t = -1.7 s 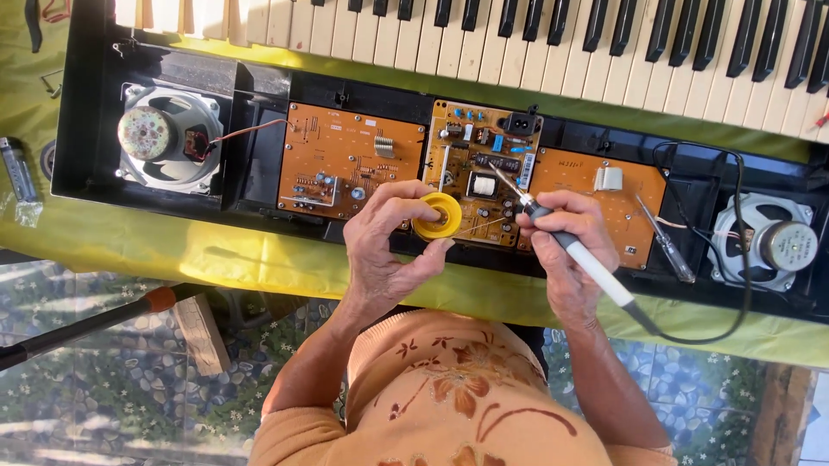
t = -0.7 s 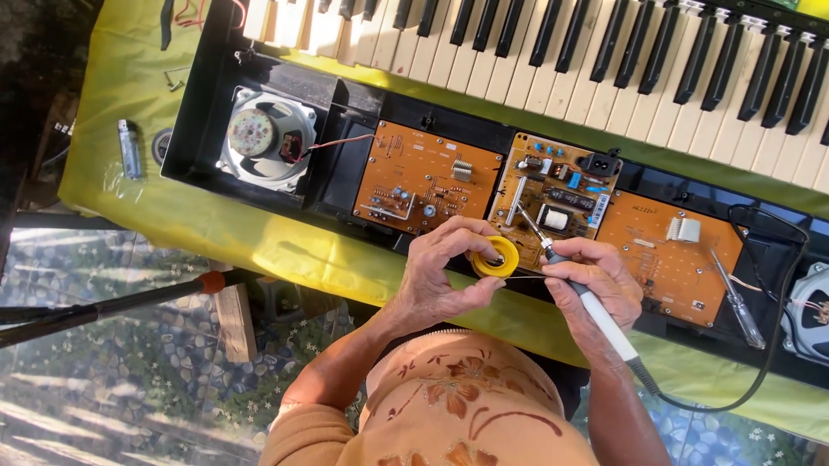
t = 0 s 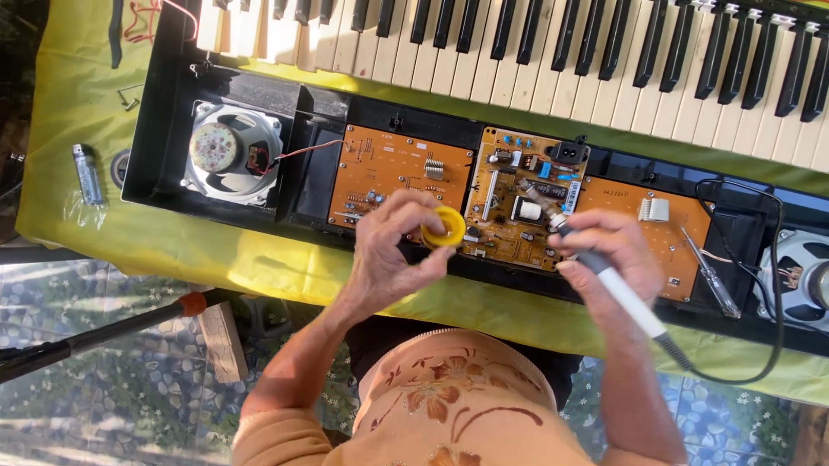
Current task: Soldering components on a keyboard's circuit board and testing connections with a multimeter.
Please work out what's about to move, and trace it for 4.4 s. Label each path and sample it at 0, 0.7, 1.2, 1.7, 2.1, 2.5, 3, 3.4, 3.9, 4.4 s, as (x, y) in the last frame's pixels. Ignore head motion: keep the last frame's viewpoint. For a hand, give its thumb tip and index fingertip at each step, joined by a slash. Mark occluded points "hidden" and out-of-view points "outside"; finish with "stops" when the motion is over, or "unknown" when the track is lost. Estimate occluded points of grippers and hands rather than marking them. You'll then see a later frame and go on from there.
yellow solder spool: (444, 227) (484, 138) (482, 131) (495, 141) (494, 137) (490, 132) (486, 130) (479, 126) (475, 127) (468, 123)
white and grey soldering iron: (606, 276) (653, 128) (625, 170) (615, 171) (611, 169) (609, 167) (605, 170) (603, 174) (592, 172) (609, 166)
left hand: (446, 243)/(439, 233) (475, 153)/(484, 128) (473, 147)/(485, 122) (484, 155)/(502, 125) (483, 152)/(502, 121) (477, 148)/(497, 116) (474, 144)/(492, 112) (468, 143)/(488, 109) (462, 147)/(484, 109) (455, 145)/(474, 104)
right hand: (559, 262)/(566, 248) (576, 126)/(586, 123) (567, 150)/(582, 138) (562, 154)/(575, 141) (556, 152)/(569, 138) (554, 150)/(570, 134) (548, 152)/(563, 139) (544, 157)/(557, 141) (535, 159)/(549, 141) (549, 148)/(563, 132)

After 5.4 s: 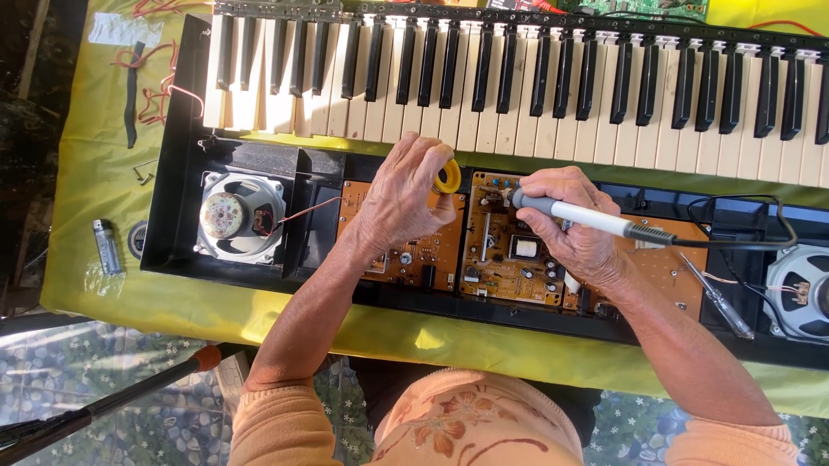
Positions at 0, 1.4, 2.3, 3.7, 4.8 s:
yellow solder spool: (447, 175) (431, 167) (461, 184) (210, 207) (221, 217)
white and grey soldering iron: (579, 215) (643, 186) (578, 196) (585, 187) outside
left hand: (439, 193)/(451, 159) (429, 189)/(431, 150) (470, 203)/(460, 188) (225, 210)/(207, 217) (362, 267)/(357, 263)
right hand: (515, 206)/(525, 188) (590, 187)/(582, 190) (512, 206)/(515, 202) (543, 189)/(542, 192) outside

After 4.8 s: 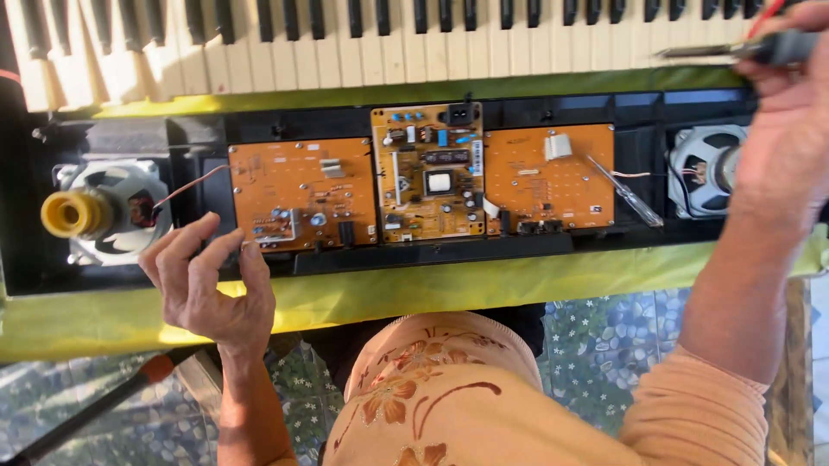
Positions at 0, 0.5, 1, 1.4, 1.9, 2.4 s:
white and grey soldering iron: (777, 48) outside outside outside outside outside
left hand: (243, 236)/(240, 234) (314, 225)/(311, 226) (323, 217)/(322, 221) stops
right hand: (824, 44)/(815, 19) outside outside outside outside (734, 204)/(740, 214)

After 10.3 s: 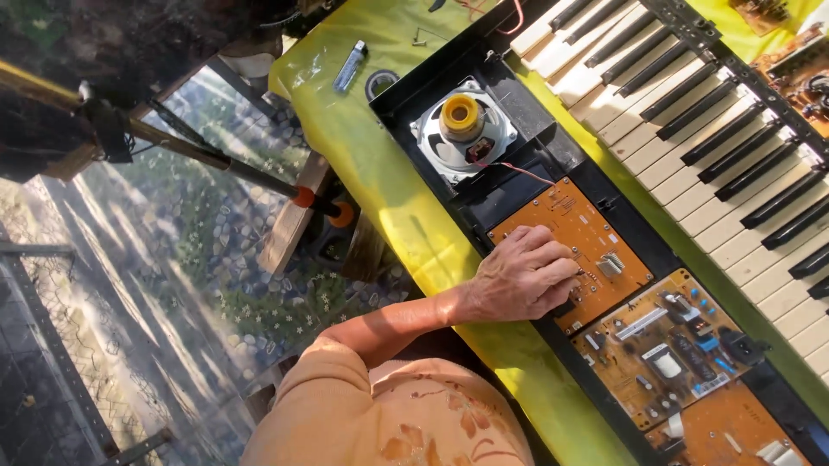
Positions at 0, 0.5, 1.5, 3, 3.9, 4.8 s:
red multimeter probe: hidden hidden (773, 163) (817, 357) (805, 341) (781, 199)
black multimeter probe: hidden (784, 336) outside hidden hidden (784, 317)
left hand: (576, 276)/(567, 277) (721, 345)/(779, 288) (750, 180)/(792, 189) (737, 323)/(781, 330) (752, 305)/(771, 312) (762, 223)/(767, 207)

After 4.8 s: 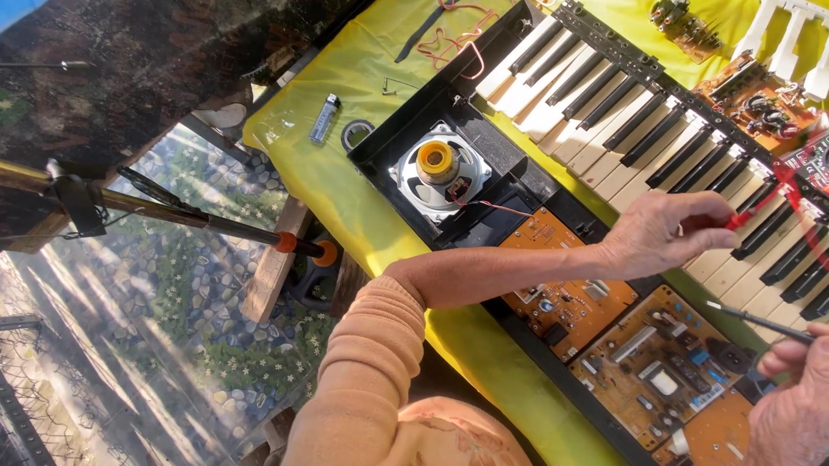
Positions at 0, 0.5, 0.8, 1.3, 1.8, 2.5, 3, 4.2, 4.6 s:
red multimeter probe: (744, 217) (733, 243) (731, 277) (733, 290) (728, 291) (532, 156) (462, 167) (446, 179) (451, 183)
black multimeter probe: (764, 324) (759, 323) (763, 328) (758, 328) (760, 329) (676, 289) (587, 246) (569, 246) (565, 242)
left hand: (730, 241)/(732, 225) (738, 258)/(748, 248) (735, 287)/(740, 282) (736, 300)/(739, 291) (731, 299)/(732, 292) (548, 168)/(552, 167) (469, 173)/(472, 164) (455, 181)/(456, 169) (460, 184)/(459, 176)
right hand: outside/(810, 326) (813, 323)/(797, 324) (744, 307)/(751, 306) (749, 309)/(748, 316) (752, 308)/(752, 314) (692, 287)/(686, 282) (592, 245)/(585, 235) (575, 257)/(572, 244) (571, 259)/(567, 245)

